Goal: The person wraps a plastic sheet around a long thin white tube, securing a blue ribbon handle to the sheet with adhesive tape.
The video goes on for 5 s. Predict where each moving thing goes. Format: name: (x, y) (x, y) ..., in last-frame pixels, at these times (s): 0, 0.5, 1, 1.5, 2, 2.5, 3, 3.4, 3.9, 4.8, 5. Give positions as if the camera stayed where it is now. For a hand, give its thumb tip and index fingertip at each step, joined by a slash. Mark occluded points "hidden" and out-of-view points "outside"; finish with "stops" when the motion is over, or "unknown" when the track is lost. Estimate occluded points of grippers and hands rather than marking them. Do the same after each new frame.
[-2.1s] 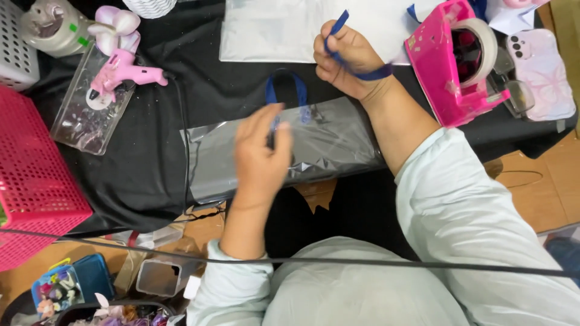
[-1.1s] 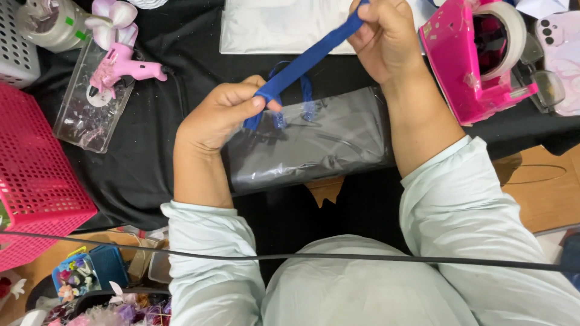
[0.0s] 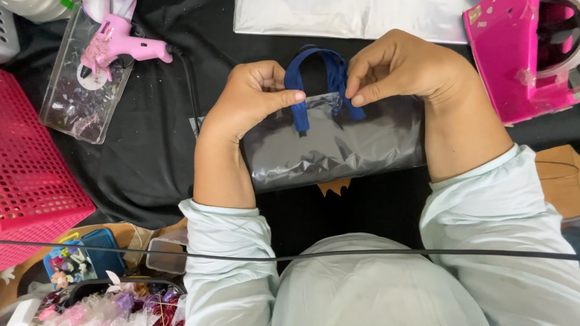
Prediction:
blue ribbon: (314, 52) (319, 53) (318, 51) (317, 48) (327, 45) (331, 53) (345, 65) (341, 64) (338, 60) stops
left hand: (303, 95)/(289, 93) (305, 95)/(291, 92) (302, 98)/(296, 94) (302, 97)/(295, 92) (309, 95)/(303, 88) (310, 95)/(305, 87) (306, 94)/(310, 77) stops
right hand: (356, 105)/(348, 97) (349, 101)/(341, 89) (341, 99)/(332, 80) (340, 93)/(333, 69) (351, 63)/(350, 44) (342, 60)/(347, 54) (351, 79)/(360, 59) (360, 92)/(345, 57) (357, 97)/(357, 43) (350, 100)/(351, 65) (347, 98)/(349, 66)

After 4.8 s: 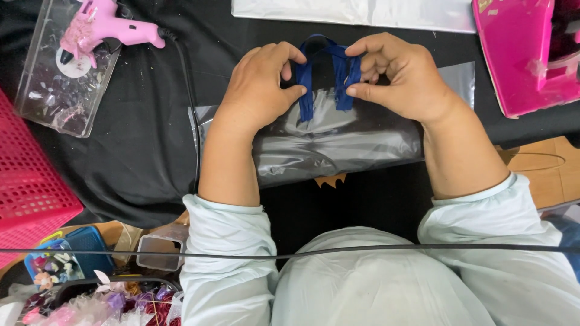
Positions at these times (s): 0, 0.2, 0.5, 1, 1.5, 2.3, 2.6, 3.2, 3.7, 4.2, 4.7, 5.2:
left hand: (300, 90)/(302, 66) (301, 91)/(302, 66) (300, 89)/(301, 64) (298, 87)/(304, 56) (300, 72)/(302, 53) (308, 64)/(298, 62) (308, 70)/(298, 70) (306, 68)/(300, 74) stops
right hand: (348, 91)/(349, 54) (344, 89)/(346, 55) (341, 90)/(346, 35) (336, 147)/(352, 88) (326, 161)/(344, 98) (309, 177)/(319, 98) (296, 182)/(311, 108) (294, 182)/(311, 105) (294, 180)/(313, 101) (292, 181)/(312, 105) (331, 167)/(358, 99) (328, 161)/(356, 99)

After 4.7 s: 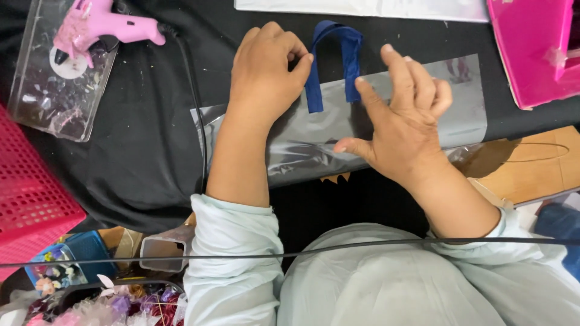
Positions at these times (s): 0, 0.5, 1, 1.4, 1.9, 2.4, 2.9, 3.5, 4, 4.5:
right hand: (332, 154)/(357, 85) (328, 149)/(356, 85) (334, 155)/(353, 90) (342, 158)/(355, 91) (350, 162)/(357, 95) (339, 154)/(355, 98) (348, 145)/(357, 83) (324, 167)/(316, 100) (311, 160)/(315, 95) (345, 145)/(358, 68)

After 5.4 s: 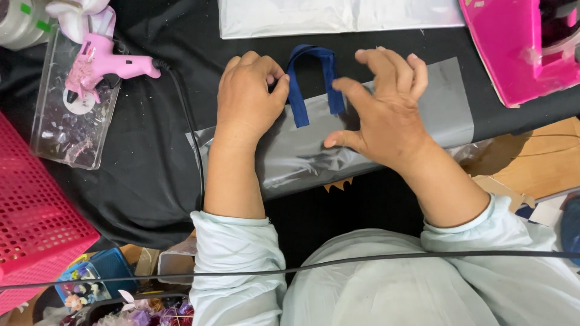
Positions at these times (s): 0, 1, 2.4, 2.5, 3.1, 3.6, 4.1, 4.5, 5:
blue ribbon: (314, 51) (315, 52) (313, 54) (314, 54) (314, 56) (314, 56) (317, 53) (325, 59) (330, 80)
blue ribbon: (303, 47) (303, 47) (303, 47) (303, 47) (303, 47) (303, 47) (303, 47) (303, 47) (312, 58)
left hand: (282, 78)/(279, 85) (283, 78)/(279, 85) (280, 82)/(278, 88) (280, 82)/(279, 89) (280, 83)/(277, 90) (280, 82)/(277, 90) (288, 82)/(284, 88) (300, 93)/(297, 97) (301, 105)/(296, 110)
right hand: (327, 148)/(336, 86) (296, 175)/(297, 105) (332, 161)/(340, 103) (333, 166)/(335, 105) (332, 159)/(339, 92) (302, 184)/(306, 119) (301, 173)/(300, 108) (336, 110)/(373, 61) (345, 88)/(362, 50)

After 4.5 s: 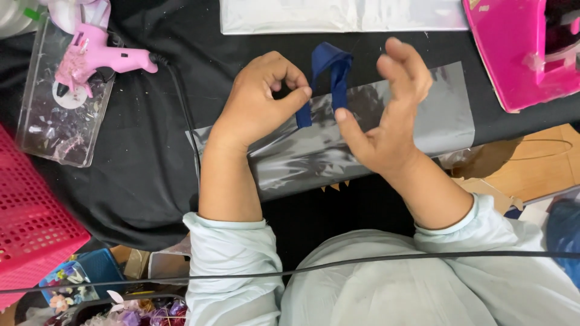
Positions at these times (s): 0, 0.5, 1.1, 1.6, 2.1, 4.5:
blue ribbon: (332, 56) (336, 77) (339, 90) (348, 158) (318, 55) (280, 1)
blue ribbon: (323, 46) (324, 53) (320, 40) (316, 58) (284, 61) outside
clear plastic sheet: (330, 136) (330, 136) (330, 136) (328, 149) (322, 145) (301, 88)
left hand: (305, 90)/(302, 93) (306, 102)/(302, 107) (311, 89)/(304, 27) (295, 79)/(302, 46) (277, 77)/(282, 46) (225, 189)/(186, 177)
right hand: (342, 108)/(383, 58) (350, 86)/(369, 47) (365, 94)/(390, 61) (363, 160)/(354, 162) (448, 167)/(462, 163) unknown

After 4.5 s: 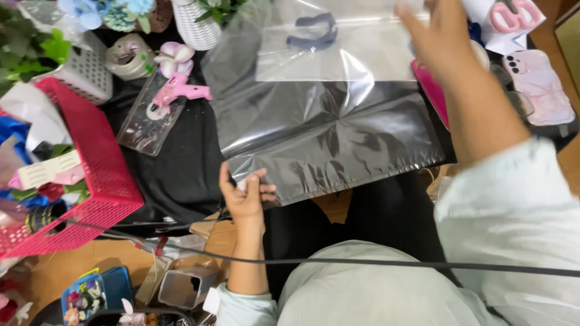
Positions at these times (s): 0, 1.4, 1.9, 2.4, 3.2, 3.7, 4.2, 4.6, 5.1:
clear plastic sheet: (322, 100) (320, 113) (322, 115) (321, 117) (321, 121) (325, 118) (329, 113) stops
left hand: (254, 179)/(225, 167) (256, 198)/(256, 195) (250, 197)/(254, 195) (240, 194)/(249, 193) (236, 194)/(253, 194) (237, 190)/(250, 188) (242, 181)/(252, 180) (247, 182)/(249, 181) (242, 185)/(249, 187)

